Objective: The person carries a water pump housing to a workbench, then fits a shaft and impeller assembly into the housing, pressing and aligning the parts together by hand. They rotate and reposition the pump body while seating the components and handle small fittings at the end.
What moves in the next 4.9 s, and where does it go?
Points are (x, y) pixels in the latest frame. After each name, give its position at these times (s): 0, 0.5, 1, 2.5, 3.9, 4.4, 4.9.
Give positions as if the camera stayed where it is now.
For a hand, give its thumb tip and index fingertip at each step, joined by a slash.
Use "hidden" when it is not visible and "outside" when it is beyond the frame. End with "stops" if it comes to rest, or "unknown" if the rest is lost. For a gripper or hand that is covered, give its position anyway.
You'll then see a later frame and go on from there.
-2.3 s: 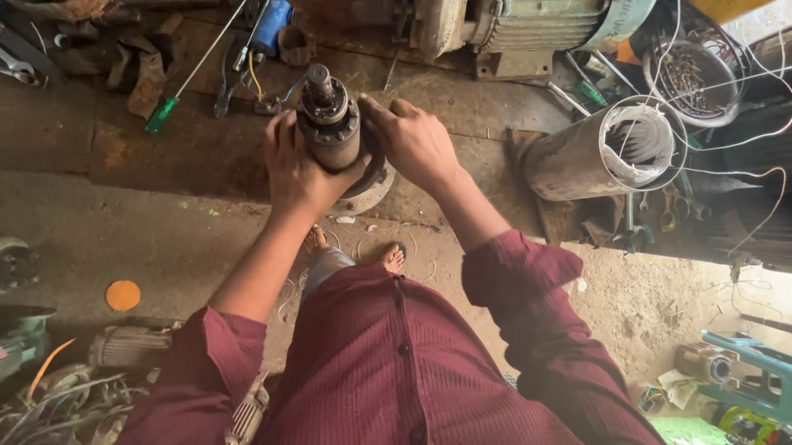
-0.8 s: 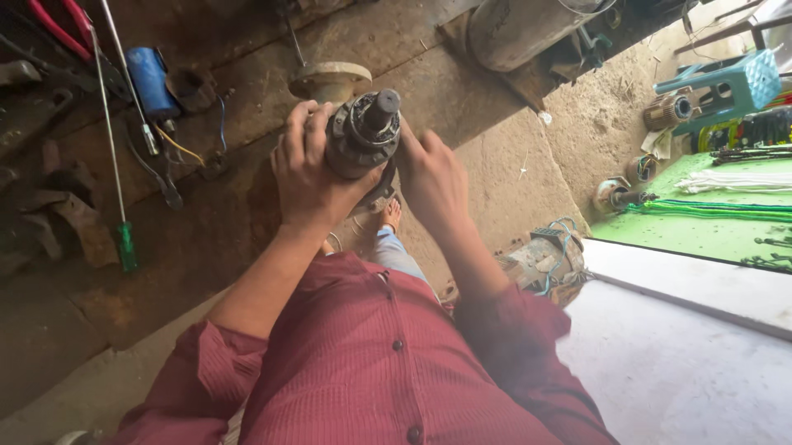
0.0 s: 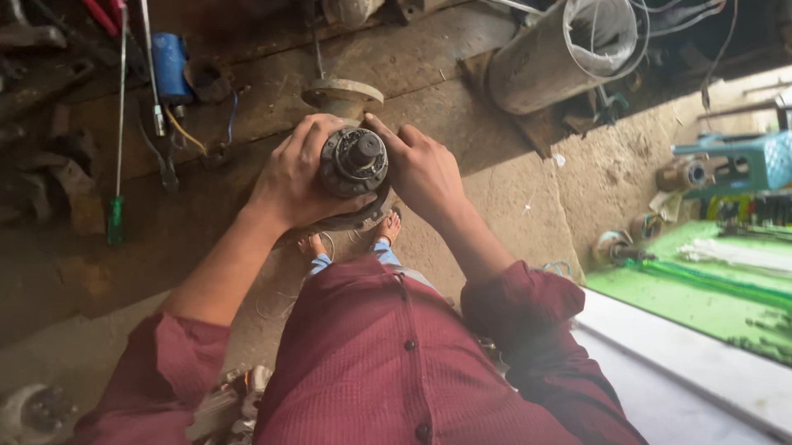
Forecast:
flanged pump housing with rotor shaft: (348, 161) (355, 142) (349, 151) (384, 150) hidden hidden (415, 143)
small dark piece of sandpaper: hidden hidden (420, 202) (460, 238) (480, 164) (497, 159) (475, 147)
left hand: (366, 196)/(341, 122) (386, 146)/(321, 122) (366, 171)/(294, 141) (403, 175)/(385, 94) unknown
right hand: (397, 174)/(379, 132) (412, 160)/(405, 124) (427, 201)/(407, 167) (457, 251)/(455, 226) (479, 184)/(467, 163) (498, 176)/(485, 154) (477, 160)/(465, 141)

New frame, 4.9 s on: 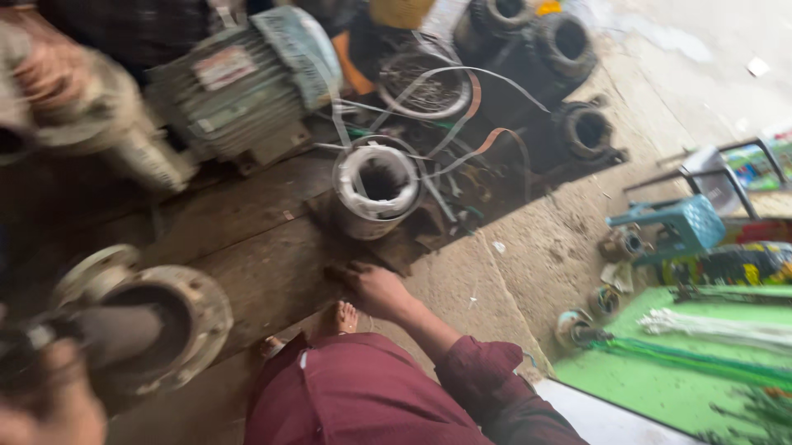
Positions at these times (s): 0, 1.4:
flanged pump housing with rotor shaft: (142, 331) (83, 346)
small dark piece of sandpaper: (339, 274) (324, 263)
left hand: (69, 341)/(4, 306) (143, 361)/(14, 306)
right hand: (342, 287)/(328, 271) (321, 268)/(325, 244)

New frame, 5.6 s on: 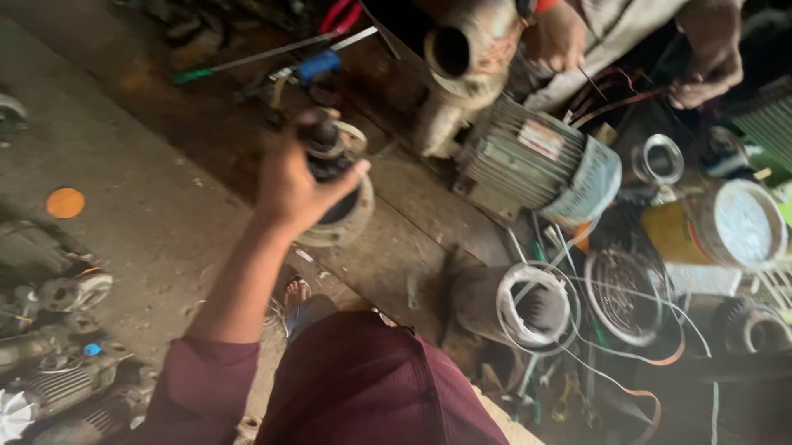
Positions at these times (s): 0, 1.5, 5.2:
flanged pump housing with rotor shaft: (332, 183) (298, 168) (332, 204)
left hand: (363, 168)/(332, 120) (361, 140)/(372, 177) (368, 138)/(358, 125)
right hand: (777, 305)/outside (338, 267)/(354, 250) (336, 254)/(360, 247)

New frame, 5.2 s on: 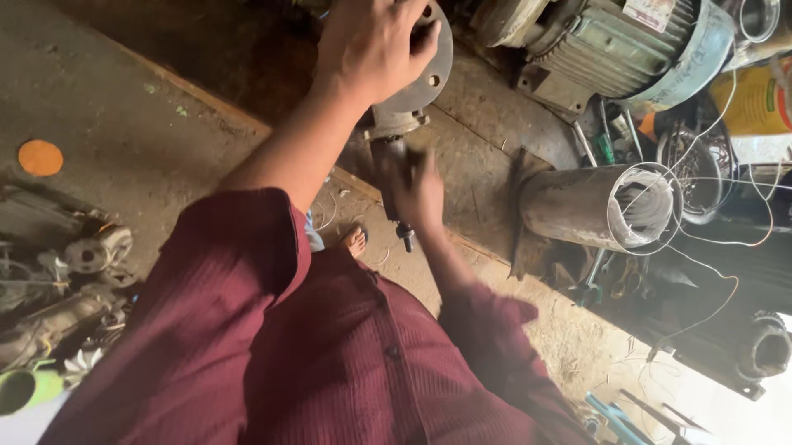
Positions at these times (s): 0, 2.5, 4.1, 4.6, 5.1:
small dark piece of sandpaper: (413, 162) (416, 153) (414, 211) (415, 201) (412, 165)
right hand: (392, 173)/(414, 161) (394, 146)/(408, 139) (396, 194)/(416, 178) (399, 189)/(416, 175) (389, 173)/(409, 158)

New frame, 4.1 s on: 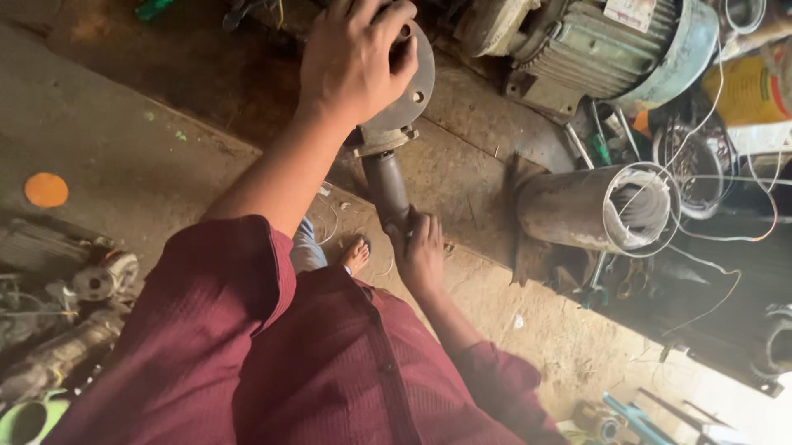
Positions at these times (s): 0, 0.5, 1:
small dark piece of sandpaper: (407, 222) (408, 212) (403, 176)
right hand: (388, 207)/(408, 189) (391, 201)/(408, 186) (380, 186)/(400, 170)

